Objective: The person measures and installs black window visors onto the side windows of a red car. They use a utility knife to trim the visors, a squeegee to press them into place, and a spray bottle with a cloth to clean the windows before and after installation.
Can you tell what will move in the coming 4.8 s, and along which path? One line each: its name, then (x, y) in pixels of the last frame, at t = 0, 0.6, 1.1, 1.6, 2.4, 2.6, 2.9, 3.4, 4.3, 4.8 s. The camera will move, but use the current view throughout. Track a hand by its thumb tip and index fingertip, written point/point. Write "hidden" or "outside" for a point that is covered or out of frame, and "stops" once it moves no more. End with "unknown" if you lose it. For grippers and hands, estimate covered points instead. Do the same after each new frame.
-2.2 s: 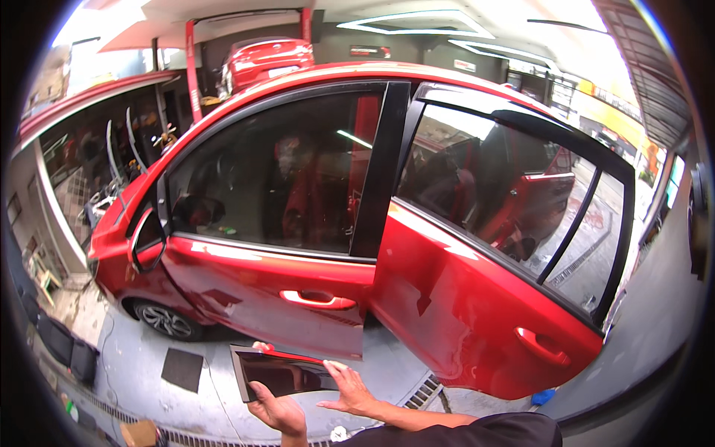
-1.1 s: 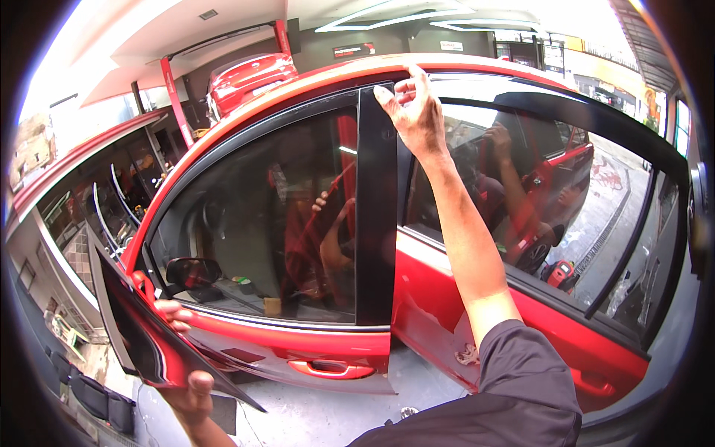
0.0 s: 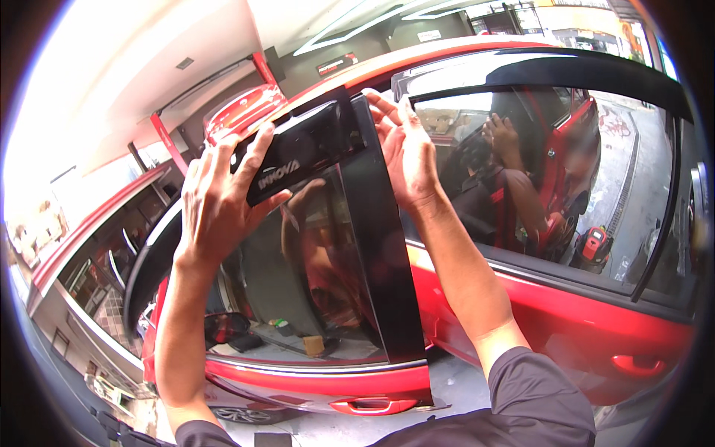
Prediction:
black window visor: (207, 201) (239, 179) (245, 176) (247, 180) (247, 179) (248, 179) (246, 182) (245, 187) (243, 190) (239, 192)
red front car door: (296, 358) (300, 352) (299, 351) (303, 353) (306, 352) (307, 352) (311, 353) (308, 359) stops
left hand: (282, 193)/(268, 126) (305, 195)/(291, 129) (303, 195)/(295, 129) (306, 193)/(296, 130) (311, 194)/(300, 131) (311, 195)/(300, 131) (311, 194)/(304, 130) (311, 191)/(303, 129) (314, 187)/(305, 130) (319, 186)/(307, 126)
right hand: (410, 100)/(366, 96) (393, 95)/(359, 90) (387, 94)/(357, 89) (374, 94)/(356, 91) (376, 94)/(361, 92) (380, 95)/(360, 91) (385, 93)/(362, 89) (384, 123)/(373, 120) (379, 93)/(392, 115) (380, 95)/(390, 120)

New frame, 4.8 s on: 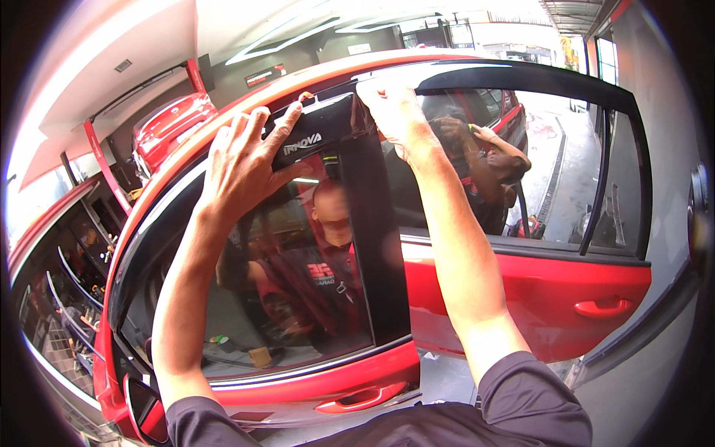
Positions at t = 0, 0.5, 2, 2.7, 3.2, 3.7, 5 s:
black window visor: (212, 173) (213, 175) (199, 255) (193, 206) (183, 212) (215, 202) (174, 261)
red front car door: (285, 367) (285, 367) (309, 371) stops
red adhesive backing strip: (305, 96) (305, 96) (305, 96) (305, 96) (305, 96) (305, 96) (100, 200)
left hand: (299, 168)/(299, 105) (307, 164)/(303, 102) (147, 322)/(128, 306) (130, 329)/(119, 312) (126, 331)/(114, 314) unknown
right hand: (362, 86)/(366, 109) (373, 108)/(368, 118) (473, 88)/(464, 98) (421, 106)/(428, 114) (351, 87)/(351, 68) (317, 71)/(328, 68) (79, 146)/(89, 137)

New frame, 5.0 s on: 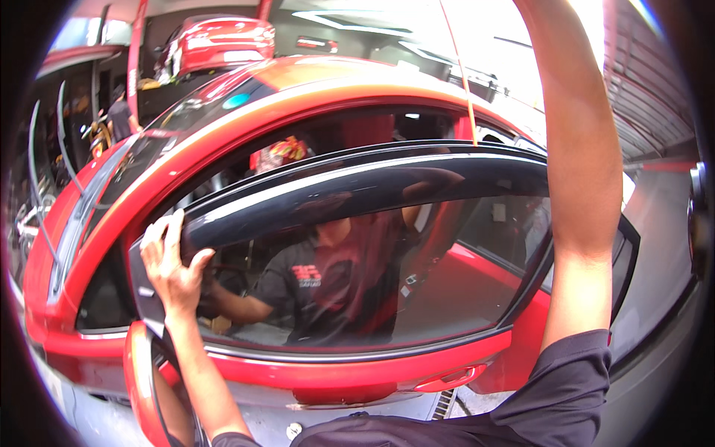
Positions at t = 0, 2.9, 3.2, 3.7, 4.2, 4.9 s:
black window visor: (357, 188) (316, 198) (379, 177) (481, 162) (478, 166) (484, 167)
left hand: (215, 252)/(177, 215) (222, 244)/(182, 223) (214, 249)/(176, 220) (343, 219)/(310, 159) (426, 203)/(421, 140) (427, 200)/(423, 138)

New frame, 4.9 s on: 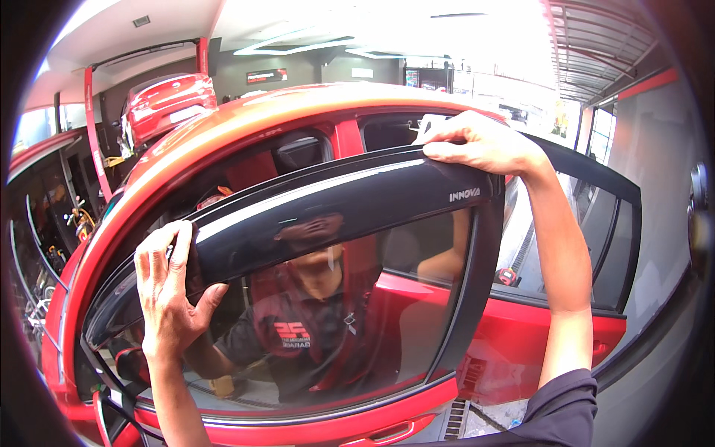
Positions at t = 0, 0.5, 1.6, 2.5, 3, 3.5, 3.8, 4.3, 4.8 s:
black window visor: (285, 221) (250, 235) (201, 258) (156, 285) (151, 288) (148, 288) (146, 294) (156, 293) (139, 299)
left hand: (224, 288)/(183, 225) (231, 285)/(187, 220) (181, 233)/(175, 234) (133, 273)/(131, 266) (152, 320)/(123, 271) (154, 316)/(124, 269) (157, 314)/(124, 268) (159, 320)/(127, 268) (87, 270)/(89, 261)
right hand: (429, 149)/(436, 158) (346, 169)/(342, 169) (209, 217)/(230, 217) (154, 249)/(174, 242) (187, 306)/(152, 253) (182, 300)/(143, 250) (155, 274)/(150, 238) (152, 254)/(172, 246) (129, 273)/(146, 272)

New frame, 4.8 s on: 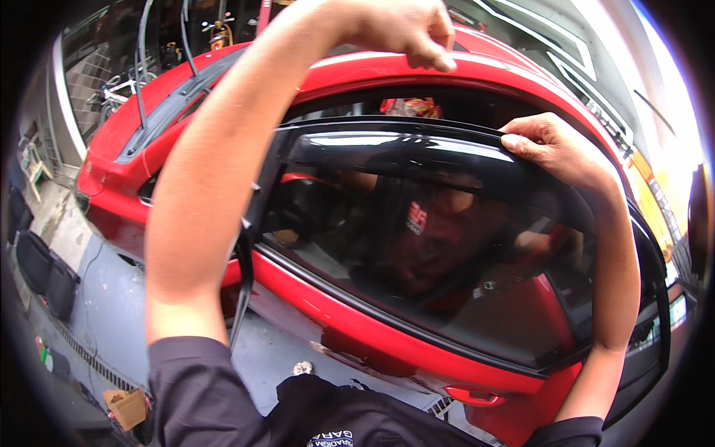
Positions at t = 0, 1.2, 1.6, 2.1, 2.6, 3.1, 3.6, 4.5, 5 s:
black window visor: (464, 162) (436, 170) (436, 165) (434, 156) (431, 164) (431, 166) (472, 163) (508, 174) (486, 175)
left hand: (448, 81)/(428, 70) (314, 180)/(318, 129) (316, 176)/(318, 127) (319, 176)/(324, 127) (318, 166)/(322, 123) (325, 138)/(323, 140) (341, 135)/(351, 139) (377, 126)/(371, 133) (454, 139)/(443, 142)
right hand: (502, 141)/(502, 150) (376, 188)/(358, 124) (372, 185)/(358, 125) (358, 176)/(360, 118) (350, 132)/(371, 131) (349, 132)/(372, 132) (354, 135)/(364, 130) (420, 134)/(430, 129) (489, 145)/(496, 149)

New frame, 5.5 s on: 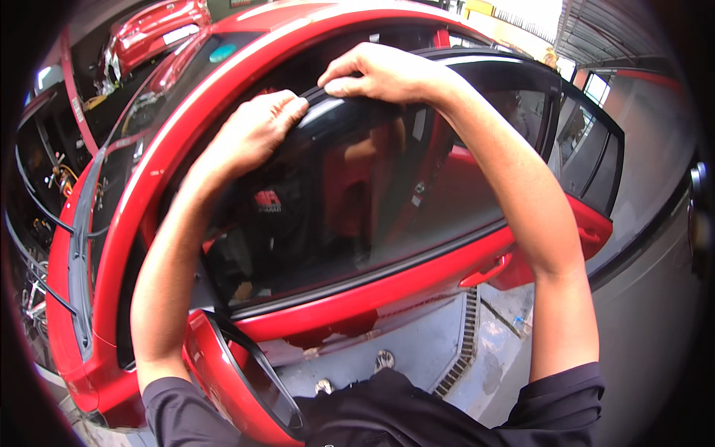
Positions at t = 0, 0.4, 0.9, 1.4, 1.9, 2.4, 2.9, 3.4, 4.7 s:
black window visor: (352, 112) (369, 105) (363, 104) (380, 95) (405, 84) (410, 81) (429, 79) (462, 79) (469, 67)
left hand: (305, 104)/(297, 119) (347, 83)/(336, 93) (353, 82)/(340, 98) (379, 70)/(361, 81) (406, 62)/(388, 71) (422, 58)/(407, 75) (435, 57)/(417, 68) (458, 61)/(445, 72) (490, 49)/(474, 58)
right hand: (338, 89)/(337, 83) (366, 76)/(374, 78) (370, 75)/(371, 76) (394, 70)/(401, 75) (428, 58)/(420, 58) (415, 56)/(418, 63) (442, 56)/(443, 60) (469, 60)/(467, 64) (492, 50)/(486, 51)

